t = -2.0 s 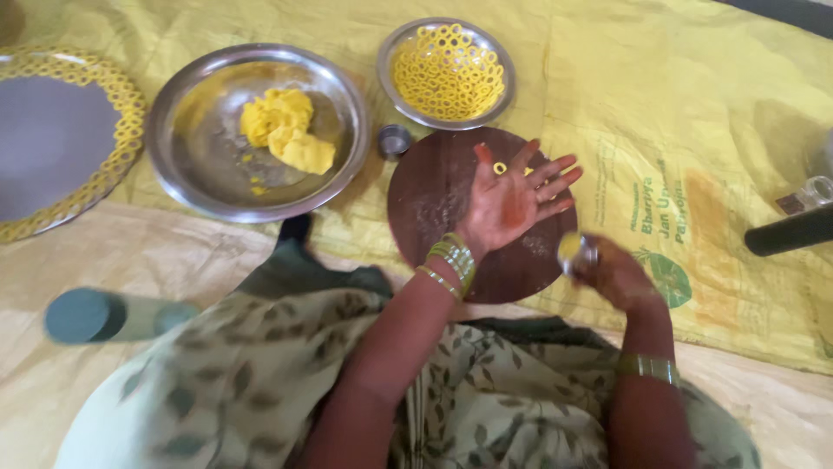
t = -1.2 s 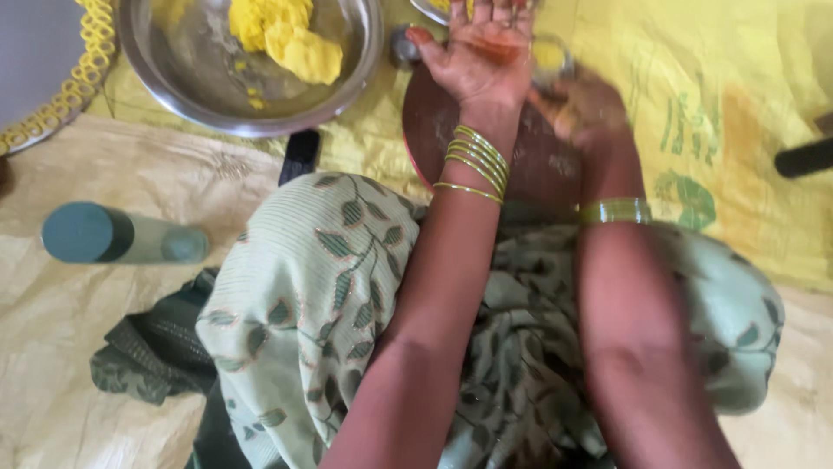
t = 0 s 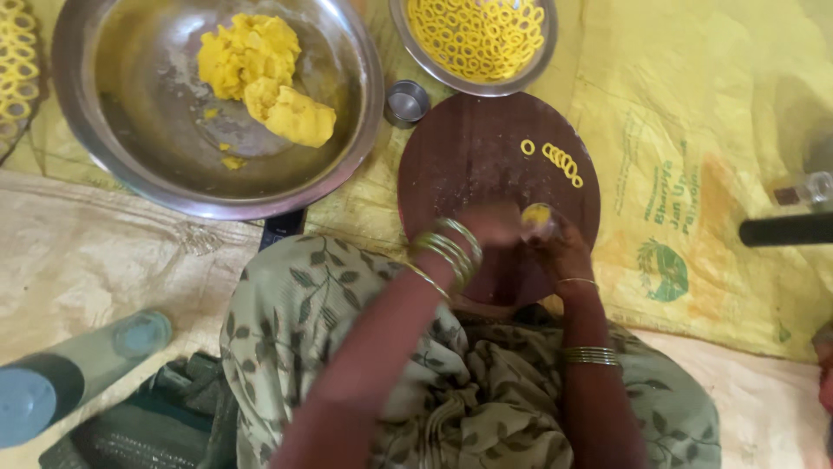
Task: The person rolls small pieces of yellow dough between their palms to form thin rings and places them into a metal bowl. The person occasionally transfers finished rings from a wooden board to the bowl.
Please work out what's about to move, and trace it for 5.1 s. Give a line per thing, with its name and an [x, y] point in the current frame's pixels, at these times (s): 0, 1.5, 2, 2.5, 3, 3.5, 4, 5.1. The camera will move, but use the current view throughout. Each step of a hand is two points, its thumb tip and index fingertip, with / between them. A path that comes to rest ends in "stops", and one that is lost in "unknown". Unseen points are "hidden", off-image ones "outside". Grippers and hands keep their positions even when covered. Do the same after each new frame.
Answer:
small steel dish with yellow crumbs: [538, 219] [465, 151] stops
left hand: [530, 227]/[507, 232] [481, 116]/[524, 117] [493, 121]/[528, 126] [565, 206]/[532, 191] [556, 196]/[547, 193] [544, 200]/[547, 200] [540, 192]/[543, 186] [530, 202]/[535, 197]
right hand: [540, 237]/[547, 211] [654, 220]/[574, 176] [637, 212]/[568, 174] [642, 214]/[581, 168] [590, 236]/[619, 187] [645, 216]/[597, 177] [620, 213]/[603, 175] [631, 208]/[586, 173]

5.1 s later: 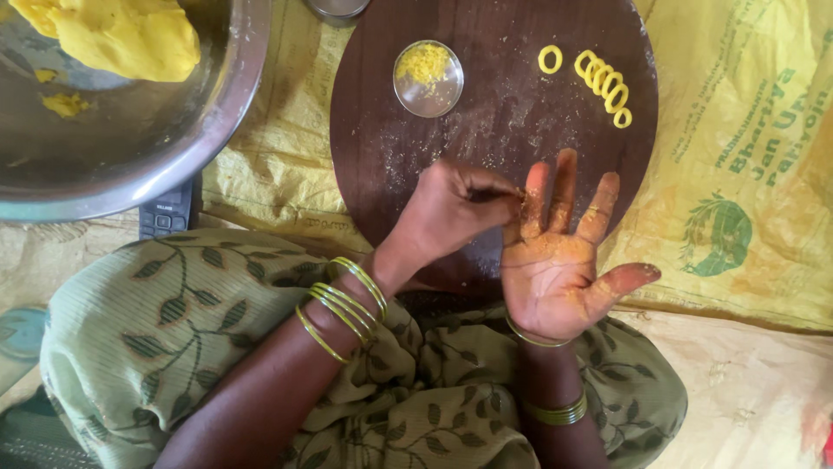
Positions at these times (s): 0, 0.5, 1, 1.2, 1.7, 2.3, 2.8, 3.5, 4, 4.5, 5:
left hand: [511, 205]/[522, 194] [510, 225]/[512, 215] [510, 234]/[512, 220] [510, 233]/[515, 225] [504, 215]/[505, 219] [502, 212]/[504, 224] [503, 200]/[500, 210] [497, 204]/[484, 204] [510, 204]/[510, 207] [506, 206]/[501, 211] [521, 205]/[514, 208]
right hand: [653, 276]/[612, 176] [603, 304]/[610, 187] [638, 294]/[599, 181] [653, 282]/[603, 182] [615, 316]/[612, 195] [640, 292]/[610, 191] [644, 270]/[606, 180] [488, 303]/[570, 203] [656, 276]/[617, 172] [609, 306]/[613, 182] [649, 278]/[616, 175]

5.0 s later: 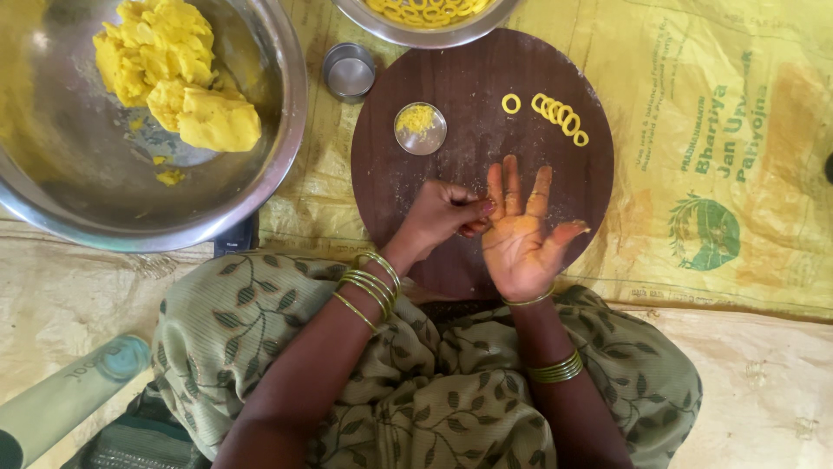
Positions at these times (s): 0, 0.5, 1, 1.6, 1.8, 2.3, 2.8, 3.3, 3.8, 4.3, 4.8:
right hand: [584, 228]/[543, 164] [587, 229]/[544, 170] [597, 224]/[547, 162] [567, 226]/[514, 167] [574, 223]/[513, 169] [553, 233]/[517, 171] [574, 220]/[515, 165] [509, 249]/[522, 168] [577, 218]/[520, 166] [573, 217]/[513, 170] [567, 227]/[522, 169]

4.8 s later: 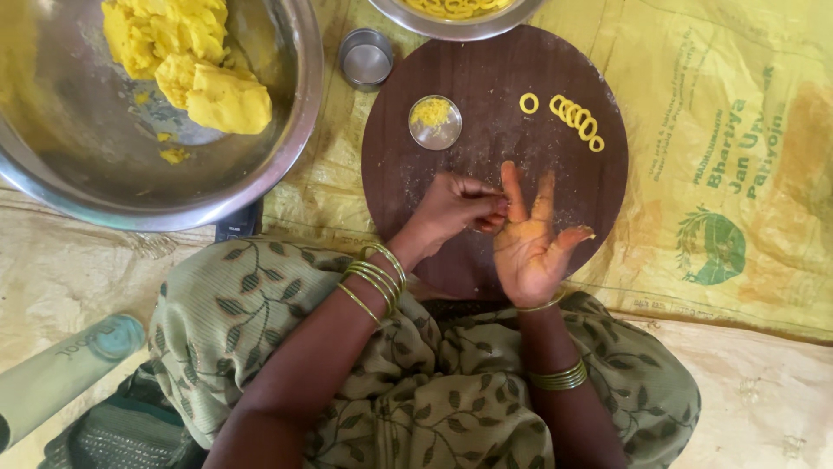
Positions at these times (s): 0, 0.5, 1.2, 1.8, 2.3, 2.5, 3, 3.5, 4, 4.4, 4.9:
left hand: [500, 202]/[504, 204] [498, 204]/[501, 209] [496, 188]/[499, 188] [493, 200]/[490, 191] [514, 205]/[518, 202] [508, 208]/[514, 204] [502, 207]/[512, 203] [514, 215]/[519, 209] [510, 211]/[513, 208] [495, 210]/[492, 211] [504, 204]/[514, 205]
right hand: [589, 232]/[544, 167] [586, 241]/[536, 174] [596, 231]/[540, 171] [641, 221]/[583, 161] [575, 233]/[520, 167] [554, 234]/[515, 168] [547, 237]/[523, 167] [585, 224]/[517, 173] [582, 217]/[507, 171] [532, 232]/[514, 170] [581, 219]/[508, 171]

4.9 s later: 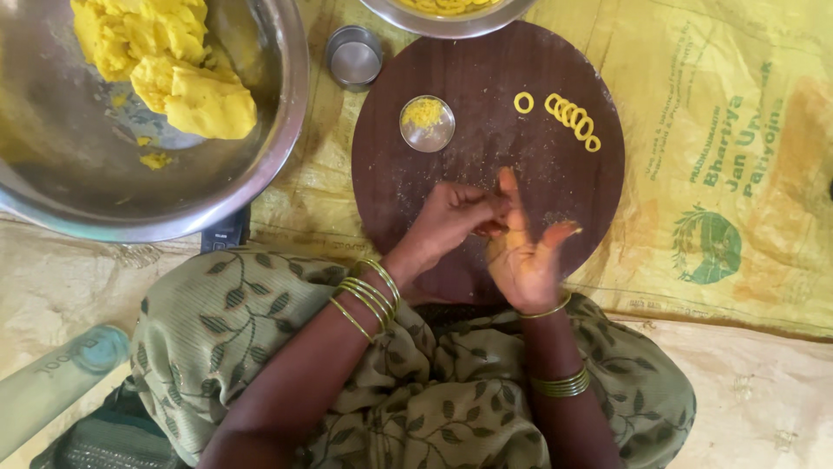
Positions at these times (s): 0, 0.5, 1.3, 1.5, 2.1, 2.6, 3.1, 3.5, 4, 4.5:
left hand: [496, 208]/[506, 208] [485, 201]/[496, 212] [484, 209]/[489, 217] [486, 209]/[493, 216] [494, 204]/[495, 212] [490, 198]/[495, 203] [491, 193]/[489, 207] [492, 203]/[497, 190] [488, 228]/[485, 219] [493, 196]/[490, 194]
right hand: [576, 227]/[500, 174] [583, 224]/[494, 183] [485, 250]/[501, 174] [560, 234]/[492, 179] [534, 245]/[500, 179] [548, 233]/[495, 183] [526, 242]/[492, 189] [579, 218]/[495, 198] [590, 219]/[493, 224] [575, 231]/[491, 192]

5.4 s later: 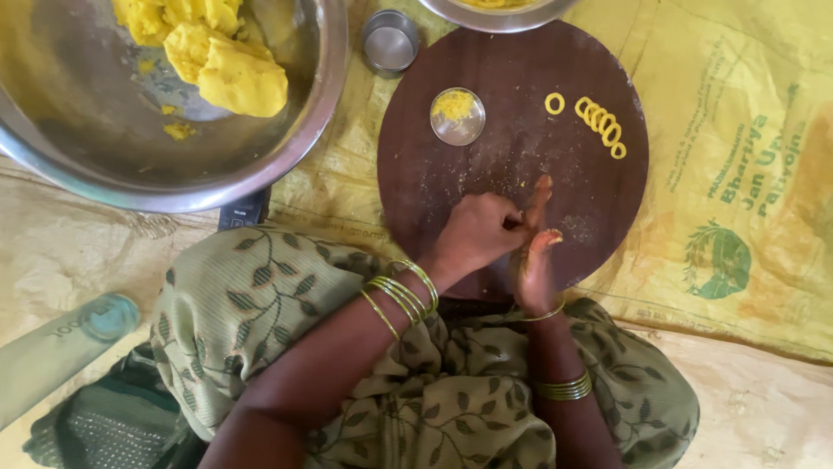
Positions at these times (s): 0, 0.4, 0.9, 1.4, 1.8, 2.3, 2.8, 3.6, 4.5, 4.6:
left hand: [526, 231]/[518, 227] [533, 226]/[530, 214] [533, 226]/[535, 223] [537, 234]/[541, 229] [535, 242]/[543, 232] [551, 264]/[559, 242] [547, 282]/[547, 261] [562, 278]/[563, 256] [555, 260]/[552, 250] [555, 256]/[557, 245]
right hand: [559, 237]/[546, 180] [530, 223]/[581, 185] [537, 227]/[646, 199] [542, 234]/[642, 200] [545, 248]/[559, 192] [608, 233]/[535, 199] [598, 231]/[541, 198] [612, 230]/[570, 178] [633, 236]/[582, 179] [642, 246]/[581, 183]

